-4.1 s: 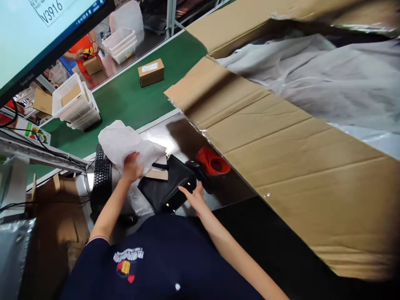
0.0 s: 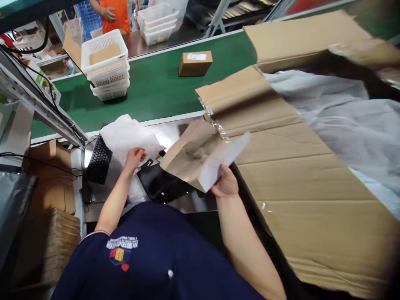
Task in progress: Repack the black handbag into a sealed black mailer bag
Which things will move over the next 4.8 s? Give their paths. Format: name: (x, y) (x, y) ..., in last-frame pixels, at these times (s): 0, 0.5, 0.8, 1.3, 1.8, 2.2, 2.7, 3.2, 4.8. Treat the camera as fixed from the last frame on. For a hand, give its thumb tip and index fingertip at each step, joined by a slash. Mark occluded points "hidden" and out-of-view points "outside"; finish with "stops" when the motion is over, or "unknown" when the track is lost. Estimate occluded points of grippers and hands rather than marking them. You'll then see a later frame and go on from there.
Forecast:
black handbag: (161, 183) (161, 183) (165, 178) (186, 177) (192, 193) (199, 193) (199, 193) (200, 182) (182, 154)
folded white and brown paper: (203, 154) (186, 137) (180, 134) stops
left hand: (143, 149)/(145, 151) (139, 154)/(136, 150) (133, 135)/(132, 141) (124, 121)/(119, 126) (123, 137)/(124, 134) (149, 144)/(149, 127) (172, 181)/(172, 181) (177, 178)/(174, 178) (158, 141)/(163, 136)
right hand: (216, 162)/(211, 159) (181, 141)/(198, 140) (157, 158)/(172, 145) (187, 191)/(196, 197) (196, 219)/(198, 221) (205, 208)/(199, 204) (242, 209)/(240, 204) (183, 197)/(175, 189) (256, 188)/(269, 175)

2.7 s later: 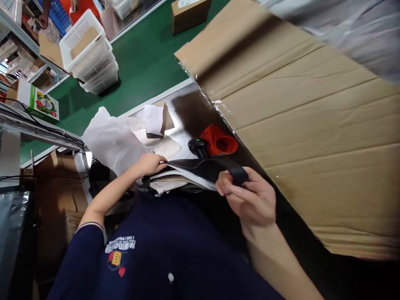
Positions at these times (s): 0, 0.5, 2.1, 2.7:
black handbag: (184, 175) (191, 161) (162, 138) (143, 127)
white barcode card: hidden hidden (211, 156) (177, 151)
left hand: (167, 166)/(169, 166) (172, 162)/(170, 162) (136, 132)/(141, 124) (153, 152)/(154, 150)
right hand: (226, 183)/(228, 178) (177, 181)/(169, 174) (229, 159)/(252, 137) (168, 159)/(173, 153)

